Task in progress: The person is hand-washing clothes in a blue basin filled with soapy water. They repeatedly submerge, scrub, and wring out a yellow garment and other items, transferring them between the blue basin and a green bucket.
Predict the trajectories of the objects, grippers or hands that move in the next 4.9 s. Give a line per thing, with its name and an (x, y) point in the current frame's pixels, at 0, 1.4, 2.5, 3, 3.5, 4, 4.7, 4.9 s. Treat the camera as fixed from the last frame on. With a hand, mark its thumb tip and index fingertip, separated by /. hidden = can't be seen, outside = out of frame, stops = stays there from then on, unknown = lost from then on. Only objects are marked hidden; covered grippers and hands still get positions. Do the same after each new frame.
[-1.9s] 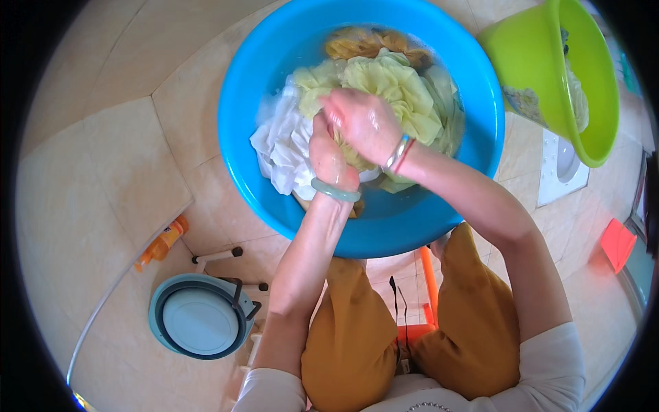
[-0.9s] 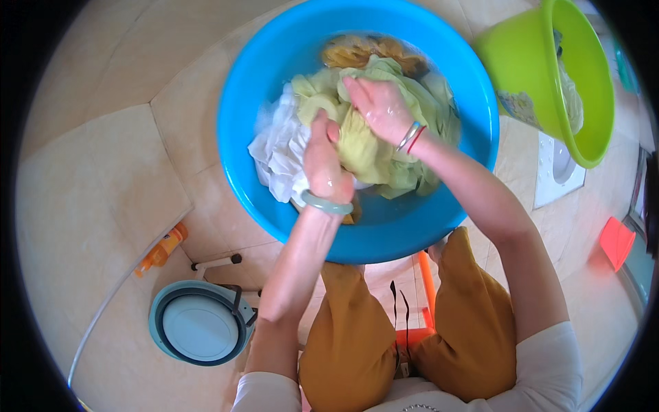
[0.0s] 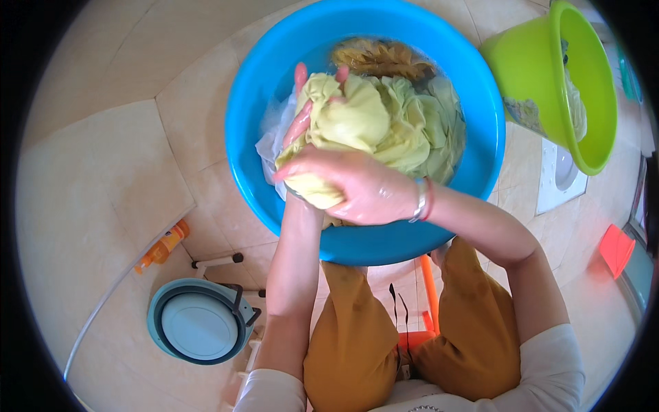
pale yellow-green garment: (366, 126) (384, 130) (383, 132) (363, 118) (318, 116) (391, 128) (372, 126) (364, 125)
left hand: (293, 95)/(312, 65) (332, 114)/(344, 104) (338, 117)/(353, 120) (324, 103)/(311, 96) (193, 125)/(206, 101) (310, 154)/(324, 118) (296, 92)/(319, 72) (293, 92)/(321, 82)
right hand: (318, 196)/(281, 174) (339, 100)/(349, 99) (355, 95)/(363, 96) (368, 118)/(391, 115) (424, 113)/(421, 102) (436, 186)/(456, 130) (336, 222)/(329, 208) (301, 216)/(314, 207)

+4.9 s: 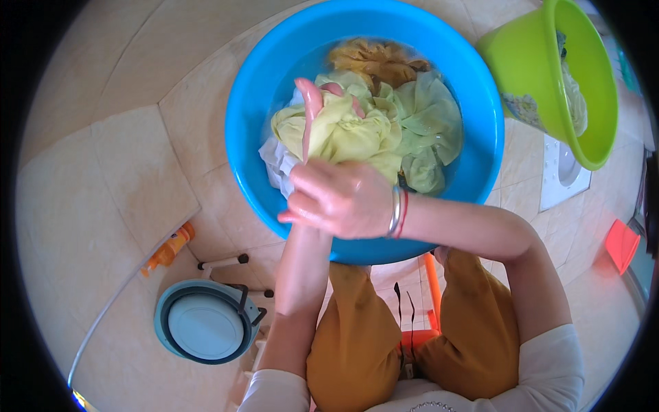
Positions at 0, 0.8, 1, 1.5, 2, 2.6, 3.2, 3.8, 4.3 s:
pale yellow-green garment: (366, 126) (383, 130) (385, 119) (378, 121) (386, 123) (380, 131) (374, 132) (365, 129) (349, 146)
left hand: (297, 95)/(323, 85) (332, 127)/(345, 114) (323, 128)/(336, 114) (322, 111)/(339, 94) (319, 113)/(341, 103) (326, 118)/(342, 108) (321, 122)/(337, 108) (331, 149)/(313, 139) (216, 200)/(191, 167)
right hand: (306, 214)/(317, 206) (348, 108)/(357, 111) (336, 131)/(345, 132) (389, 70)/(384, 84) (330, 119)/(344, 123) (339, 105)/(353, 109) (363, 98)/(373, 100) (405, 144)/(397, 122) (463, 115)/(454, 90)

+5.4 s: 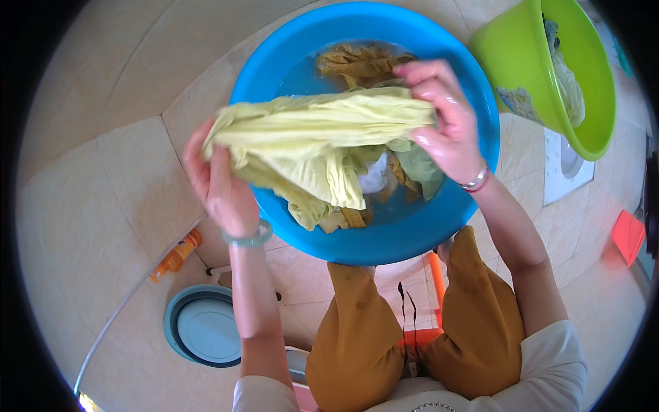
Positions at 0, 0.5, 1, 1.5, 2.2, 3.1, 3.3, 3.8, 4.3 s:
pale yellow-green garment: (324, 139) (360, 131) (367, 126) (365, 126) (309, 138) (351, 125) (344, 120) (354, 126) (355, 121)
left hand: (218, 148)/(202, 122) (295, 97)/(322, 90) (329, 128)/(339, 112) (336, 123)/(313, 99) (195, 149)/(197, 120) (292, 93)/(323, 82) (282, 112)/(306, 106) (324, 126)/(322, 109) (317, 123)/(331, 113)
right hand: (409, 121)/(405, 101) (316, 206)/(307, 189) (318, 147)/(331, 148) (387, 47)/(379, 60) (391, 102)/(380, 85) (312, 207)/(296, 185) (288, 174)/(301, 167) (299, 179)/(309, 172) (313, 154)/(326, 150)

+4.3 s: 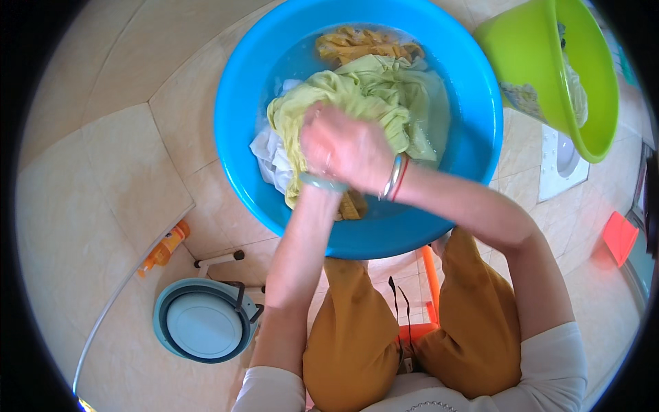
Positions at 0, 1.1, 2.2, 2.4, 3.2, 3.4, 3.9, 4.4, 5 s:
pale yellow-green garment: (355, 108) (358, 110) (359, 110) (351, 111) (332, 133) (286, 176) (357, 113) (354, 121) (330, 87)
left hand: (314, 109)/(328, 99) (315, 119)/(332, 109) (313, 113)/(335, 110) (312, 120)/(331, 124) (273, 140)/(255, 117) (135, 281)/(129, 205) (266, 161)/(259, 143) (330, 133)/(323, 117) (140, 153)/(159, 96)
right hand: (311, 142)/(324, 138) (310, 132)/(326, 135) (312, 149)/(320, 146) (312, 131)/(322, 127) (388, 128)/(383, 100) (362, 133)/(354, 101) (484, 75)/(470, 48) (396, 159)/(395, 131) (427, 78)/(440, 35)

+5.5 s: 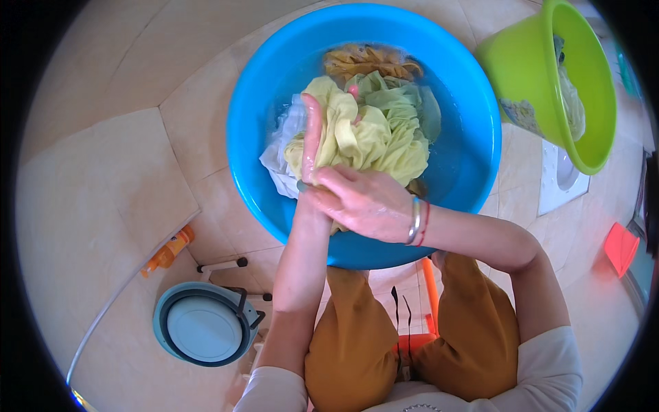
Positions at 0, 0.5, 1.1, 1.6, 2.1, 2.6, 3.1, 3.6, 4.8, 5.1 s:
pale yellow-green garment: (362, 129) (371, 130) (372, 131) (367, 133) (373, 132) (374, 133) (370, 134) (376, 124) (367, 134) (356, 133)
left hand: (299, 98)/(350, 97) (336, 117)/(350, 109) (333, 123)/(346, 117) (330, 112)/(342, 104) (329, 116)/(339, 118) (338, 119)/(346, 128) (336, 124)/(347, 127) (339, 177)/(348, 153) (319, 106)/(331, 84) (284, 110)/(311, 87)
right hand: (337, 211)/(326, 196) (339, 104)/(351, 112) (338, 114)/(351, 118) (366, 82)/(368, 95) (340, 102)/(345, 106) (345, 105)/(354, 112) (362, 103)/(370, 105) (372, 169)/(365, 155) (340, 225)/(326, 211) (320, 217)/(300, 203)

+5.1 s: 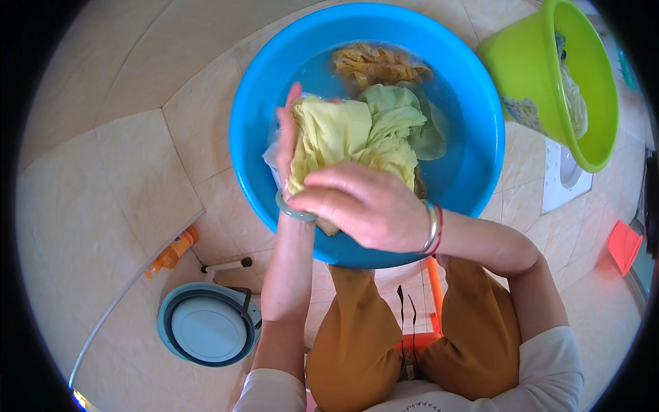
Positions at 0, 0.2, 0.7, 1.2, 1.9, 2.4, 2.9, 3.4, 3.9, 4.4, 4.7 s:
pale yellow-green garment: (358, 134) (366, 129) (375, 132) (377, 131) (370, 129) (380, 114) (390, 106) (386, 117) (419, 141) (391, 160) (388, 148)
left hand: (286, 111)/(312, 88) (313, 122)/(347, 80) (329, 110)/(341, 99) (332, 115)/(344, 121) (365, 122)/(376, 138) (378, 162)/(379, 136) (370, 101)/(363, 80) (355, 145)/(368, 137) (369, 166)/(364, 159) (326, 183)/(317, 179) (275, 133)/(280, 122)
right hand: (323, 218)/(303, 204) (334, 201)/(310, 196) (329, 104)/(342, 105) (339, 110)/(349, 114) (388, 106)/(390, 106) (379, 148)/(373, 119) (383, 120)/(368, 97) (423, 95)/(413, 87) (488, 132)/(467, 108) (420, 168)/(408, 133) (453, 199)/(410, 135)

